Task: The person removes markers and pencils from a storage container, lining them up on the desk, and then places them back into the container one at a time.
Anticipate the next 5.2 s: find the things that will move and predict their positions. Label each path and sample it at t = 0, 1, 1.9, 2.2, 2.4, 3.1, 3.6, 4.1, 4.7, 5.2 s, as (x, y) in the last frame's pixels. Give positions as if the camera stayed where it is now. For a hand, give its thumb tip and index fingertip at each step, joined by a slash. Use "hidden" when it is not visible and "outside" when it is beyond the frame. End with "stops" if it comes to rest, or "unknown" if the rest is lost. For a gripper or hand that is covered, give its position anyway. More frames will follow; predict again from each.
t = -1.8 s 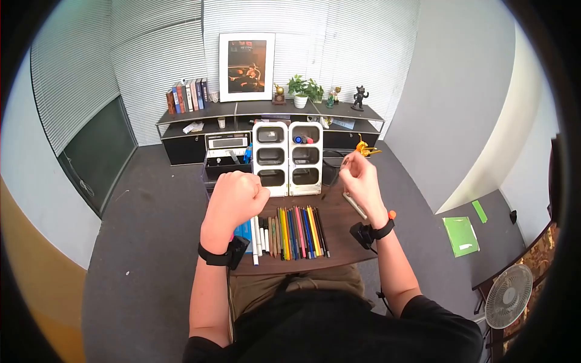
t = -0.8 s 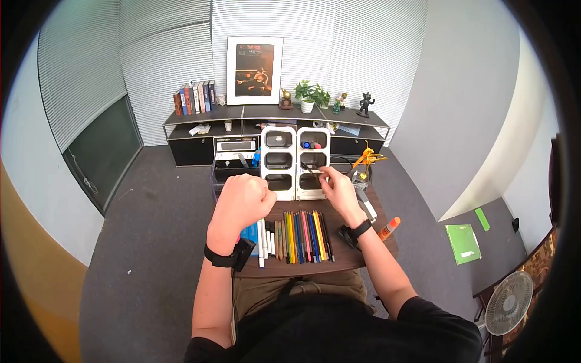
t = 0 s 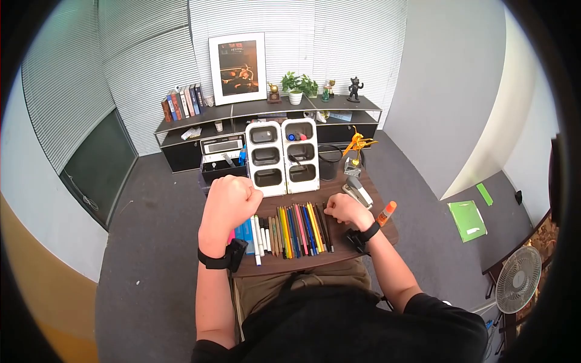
black pencil: (327, 228) (332, 168) (298, 160) (298, 160) (298, 160) hidden hidden hidden hidden hidden
black pencil: (323, 228) (323, 228) (323, 228) (323, 228) (323, 228) (324, 228) (324, 226) (322, 152) (303, 160) (302, 159)
right hand: (323, 212)/(330, 213) (340, 168)/(345, 165) (304, 167)/(306, 161) (306, 168)/(306, 160) (314, 178)/(315, 175) (320, 212)/(327, 211) (319, 209)/(325, 207) (332, 158)/(336, 151) (307, 166)/(309, 159) (315, 173)/(318, 167)

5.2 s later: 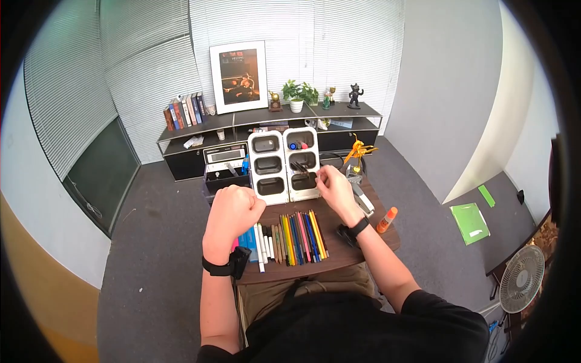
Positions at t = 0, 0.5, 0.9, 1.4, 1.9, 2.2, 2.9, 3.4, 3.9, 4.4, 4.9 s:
dark pencil with eraser: (319, 234) (319, 234) (323, 235) (327, 236) (327, 234) (335, 168) (305, 168) (304, 168) (303, 168) hidden hidden
orange pencil: (320, 234) (320, 234) (320, 234) (320, 234) (320, 234) (320, 234) (320, 234) (320, 234) (320, 234) (327, 234) (328, 204)
right hand: (317, 182)/(319, 175) (319, 218)/(326, 217) (317, 221)/(325, 217) (318, 218)/(322, 217) (317, 216)/(320, 214) (344, 172)/(347, 166) (311, 174)/(313, 167) (309, 174)/(310, 166) (316, 209)/(321, 208) (318, 216)/(327, 214) (332, 188)/(336, 183)

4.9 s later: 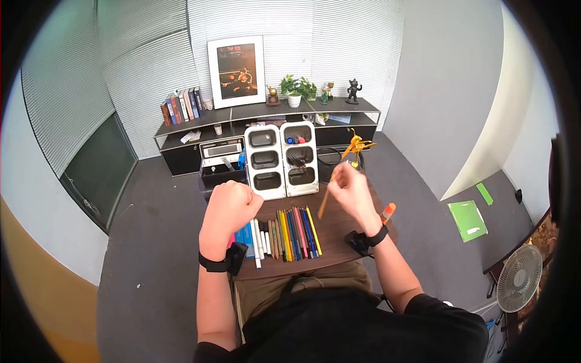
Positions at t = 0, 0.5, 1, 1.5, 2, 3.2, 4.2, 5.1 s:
orange pencil: (325, 200) (314, 161) (305, 162) stops
yellow pencil: (314, 231) (314, 231) (314, 231) (314, 231) (314, 231) (333, 162) (308, 162) (306, 162)
left hand: (255, 196)/(244, 205) (259, 200)/(249, 211) (258, 201)/(250, 208) (260, 200)/(251, 208) (259, 200)/(251, 207) (259, 201)/(250, 209) (259, 204)/(251, 210) (262, 203)/(254, 212)
right hand: (329, 183)/(334, 179) (320, 167)/(323, 161) (310, 170)/(310, 163) (309, 168)/(310, 162) (318, 196)/(320, 194) (339, 169)/(342, 162) (312, 168)/(313, 161) (308, 216)/(315, 215)

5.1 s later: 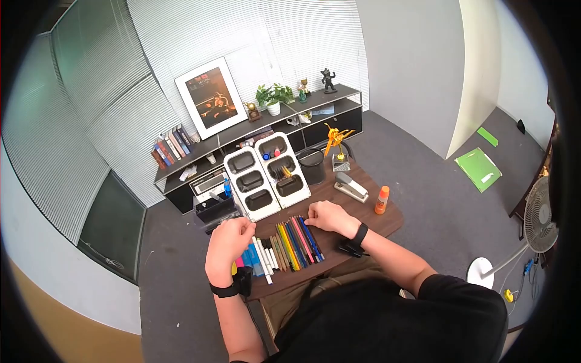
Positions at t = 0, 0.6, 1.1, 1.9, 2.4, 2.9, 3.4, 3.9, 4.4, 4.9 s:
dark pencil: (314, 239) (323, 221) (300, 168) (290, 173) (290, 174) (289, 173) hidden hidden hidden hidden
blue pencil: (310, 240) (310, 240) (310, 240) (310, 240) (310, 240) (310, 240) (310, 240) (319, 232) (331, 203) (316, 165)
right hand: (306, 222)/(313, 219) (314, 205)/(318, 201) (312, 173)/(314, 166) (304, 177)/(299, 168) (296, 180)/(293, 170) (296, 176)/(294, 168) (302, 213)/(305, 211) (310, 217)/(317, 212) (321, 183)/(328, 182) (319, 161)/(320, 154)

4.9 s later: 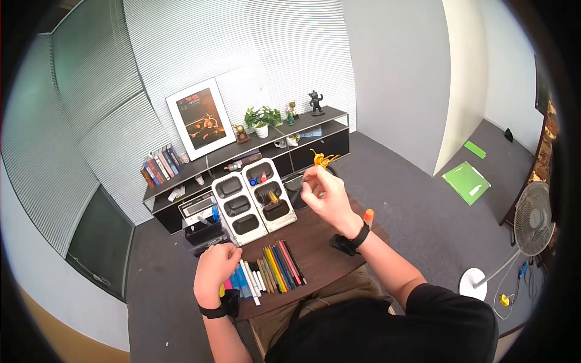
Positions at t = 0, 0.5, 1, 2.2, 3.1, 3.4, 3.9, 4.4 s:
blue pencil: (300, 192) (282, 197) (279, 198) hidden hidden hidden hidden hidden
dark pencil with eraser: (296, 261) (296, 261) (296, 261) (305, 257) (298, 216) (284, 193) (273, 195) (275, 196)
right hand: (304, 188)/(305, 181) (288, 198)/(287, 190) (283, 202)/(283, 195) (295, 246)/(300, 237) (308, 209)/(310, 200) (297, 195)/(294, 186) (283, 195)/(282, 189) (288, 195)/(286, 191)

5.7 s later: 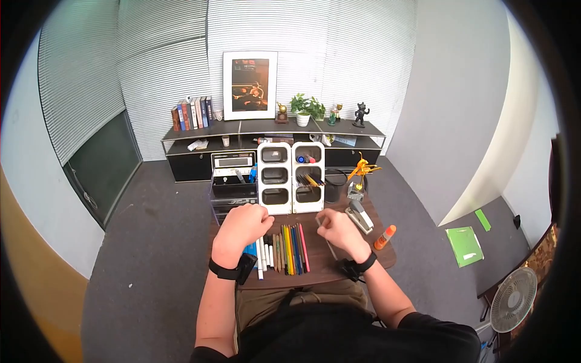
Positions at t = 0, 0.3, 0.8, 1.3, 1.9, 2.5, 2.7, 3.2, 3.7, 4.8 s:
dark gray pencil: (327, 239) (338, 187) (318, 180) (317, 183) (317, 183) (320, 186) (317, 185) stops
right hand: (322, 228)/(322, 219) (351, 191)/(353, 184) (328, 178)/(327, 171) (327, 183)/(325, 177) (306, 235)/(308, 229) (320, 191)/(325, 190) (314, 187)/(320, 185) (317, 185)/(320, 182) (322, 185)/(323, 180) (306, 233)/(304, 228)

